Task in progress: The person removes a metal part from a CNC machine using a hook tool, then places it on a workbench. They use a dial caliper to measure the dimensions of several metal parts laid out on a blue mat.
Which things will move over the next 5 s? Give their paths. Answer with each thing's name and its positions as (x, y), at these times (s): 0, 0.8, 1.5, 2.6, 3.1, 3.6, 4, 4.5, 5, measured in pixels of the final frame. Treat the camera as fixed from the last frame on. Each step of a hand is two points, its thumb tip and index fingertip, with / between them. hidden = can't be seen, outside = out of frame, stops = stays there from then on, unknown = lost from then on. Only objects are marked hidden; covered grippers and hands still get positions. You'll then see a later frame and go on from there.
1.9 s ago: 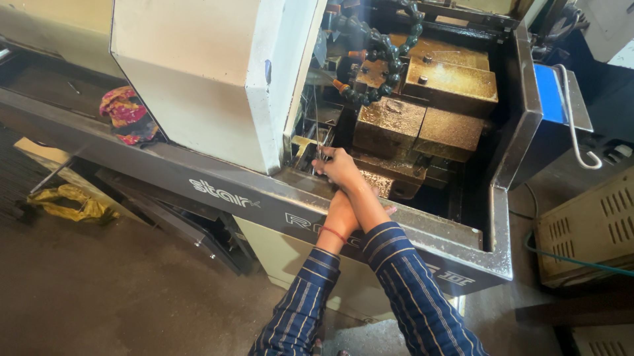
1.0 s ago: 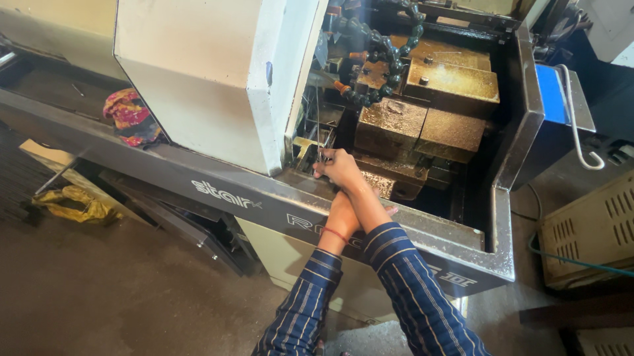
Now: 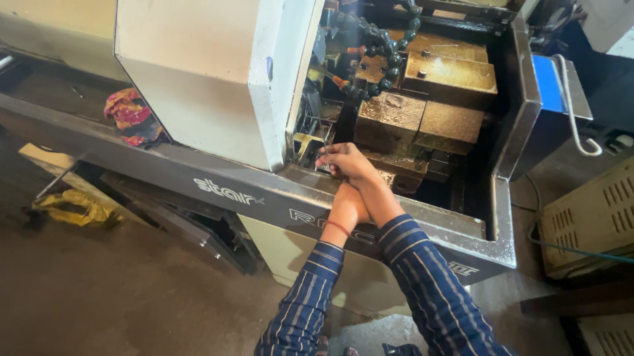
clear plastic scoop with wire handle: (326, 136) (370, 159) (393, 227) (415, 209) (423, 220) (413, 222) (412, 218) (418, 220) (410, 193)
small machined metal pin: hidden hidden hidden (346, 161) (380, 188) (378, 201) (371, 200) (389, 207) (374, 188)
left hand: (379, 205)/(373, 189) (389, 195)/(377, 187) (372, 165)/(370, 157) (338, 149)/(348, 149) (376, 182)/(391, 179) (373, 184)/(392, 192) (336, 171)/(389, 187) (404, 207)/(401, 204) (380, 190)/(377, 185)
right hand: (320, 157)/(319, 150) (436, 234)/(417, 213) (443, 327)/(429, 305) (413, 305)/(410, 293) (417, 308)/(410, 298) (420, 310)/(409, 302) (420, 307)/(410, 299) (452, 286)/(434, 280) (437, 261)/(421, 255)

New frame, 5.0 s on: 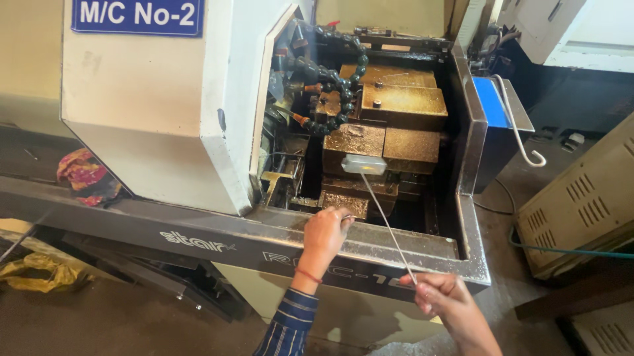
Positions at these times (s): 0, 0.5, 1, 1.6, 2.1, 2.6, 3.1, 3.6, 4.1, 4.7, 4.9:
clear plastic scoop with wire handle: (384, 218) (395, 211) (359, 233) (335, 226) (269, 253) (264, 261) (270, 257) (283, 226) (290, 228) stops
long metal hook tool: (512, 123) (512, 123) (512, 123) (512, 123) (508, 121) (475, 174) (445, 223) (327, 154) (306, 150) (350, 142) (344, 147)
small machined metal pin: (349, 218) (348, 217) (358, 246) (329, 240) (300, 255) (269, 271) hidden hidden hidden hidden hidden
left hand: (355, 218)/(351, 213) (355, 218)/(349, 217) (369, 246)/(373, 228) (336, 228)/(339, 221) (267, 244)/(272, 237) (266, 249)/(272, 244) (272, 247)/(276, 242) (289, 221)/(291, 217) (297, 224)/(298, 221) (293, 228)/(298, 224) (291, 227)/(295, 222)
right hand: (420, 285)/(404, 280) (396, 303)/(395, 291) (404, 296)/(387, 294) (501, 193)/(508, 171) (512, 168)/(514, 139) (503, 180)/(504, 156) (514, 215)/(503, 189) (363, 168)/(361, 158) (317, 163)/(322, 164) (376, 157)/(378, 157) (389, 166)/(392, 165)

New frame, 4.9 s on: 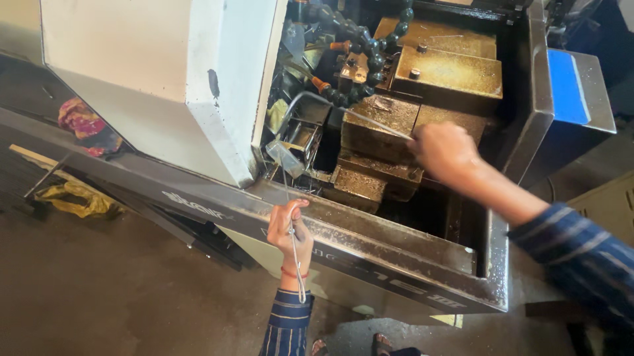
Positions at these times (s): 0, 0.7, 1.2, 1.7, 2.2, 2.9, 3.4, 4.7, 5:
long metal hook tool: (369, 120) (387, 174) (376, 184) (378, 181) (385, 175) (382, 162) (381, 162) (383, 170) (376, 173)
right hand: (416, 148)/(421, 147) (439, 183)/(426, 164) (428, 189)/(412, 172) (428, 188)/(412, 171) (435, 184)/(422, 165) (429, 171)/(419, 152) (427, 171)/(415, 152) (431, 176)/(416, 159) (423, 176)/(409, 160)

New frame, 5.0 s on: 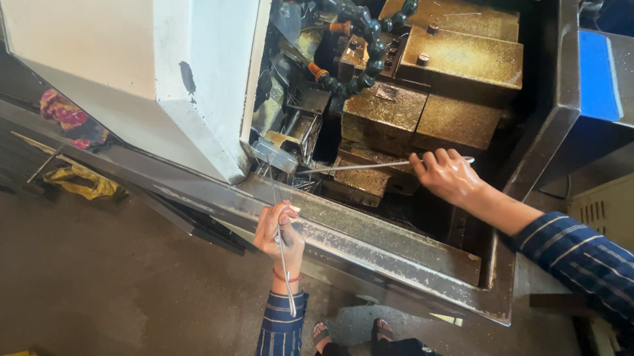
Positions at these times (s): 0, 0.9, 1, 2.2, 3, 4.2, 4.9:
long metal hook tool: (379, 165) (385, 148) (389, 149) (381, 162) (381, 163) (387, 155) (394, 145)
right hand: (429, 170)/(415, 152) (436, 156)/(422, 137) (442, 158)/(427, 140) (441, 164)/(420, 150) (443, 168)/(423, 153) (444, 163)/(427, 145) (446, 162)/(433, 141)

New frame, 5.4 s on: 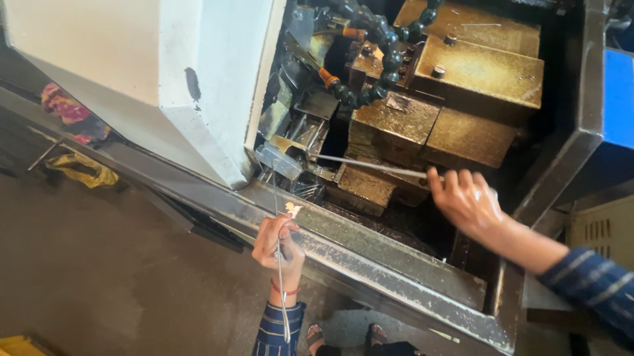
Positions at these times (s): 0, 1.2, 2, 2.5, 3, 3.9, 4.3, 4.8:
clear plastic scoop with wire handle: (277, 225) (280, 225) (278, 222) (278, 222) (282, 220) (279, 220) (235, 220) (229, 214)
long metal hook tool: (391, 169) (394, 198) (364, 188) (385, 193) (376, 176) outside (633, 122) outside
left hand: (286, 224)/(287, 214) (289, 218)/(291, 211) (285, 216)/(289, 209) (287, 215)/(291, 208) (291, 213)/(294, 206) (284, 206)/(289, 199) (212, 241)/(229, 234) (217, 251)/(242, 239)
right hand: (449, 193)/(433, 168) (454, 198)/(428, 180) (394, 188)/(399, 194) (436, 199)/(441, 208) (418, 181)/(430, 196) outside (598, 154)/(608, 156) (505, 155)/(521, 127)

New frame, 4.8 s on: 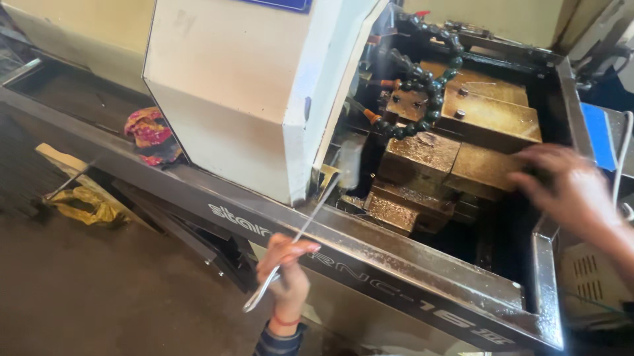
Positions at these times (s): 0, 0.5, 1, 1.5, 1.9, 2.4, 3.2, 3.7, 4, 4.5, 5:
clear plastic scoop with wire handle: (310, 220) (443, 171) (565, 123) (500, 123) (500, 123) (500, 123) (500, 123) (500, 123) hidden hidden hidden
black mesh basket of metal pins: hidden hidden hidden hidden hidden hidden (438, 222) (409, 216) (296, 275) outside outside
left hand: (288, 258)/(301, 251) (409, 259)/(422, 250) (342, 219)/(345, 208) (338, 220)/(343, 208) (338, 222)/(342, 209) (338, 225)/(342, 215) (339, 224)/(339, 215) (374, 272)/(350, 247) (279, 345)/(284, 320) outside outside
right hand: (517, 182)/(527, 160) (455, 212)/(441, 219) (576, 186)/(579, 189) (453, 160)/(444, 157) (352, 247)/(346, 237) (368, 264)/(363, 254) (438, 240)/(444, 225) (426, 226)/(423, 200) (321, 332)/(296, 267) outside outside

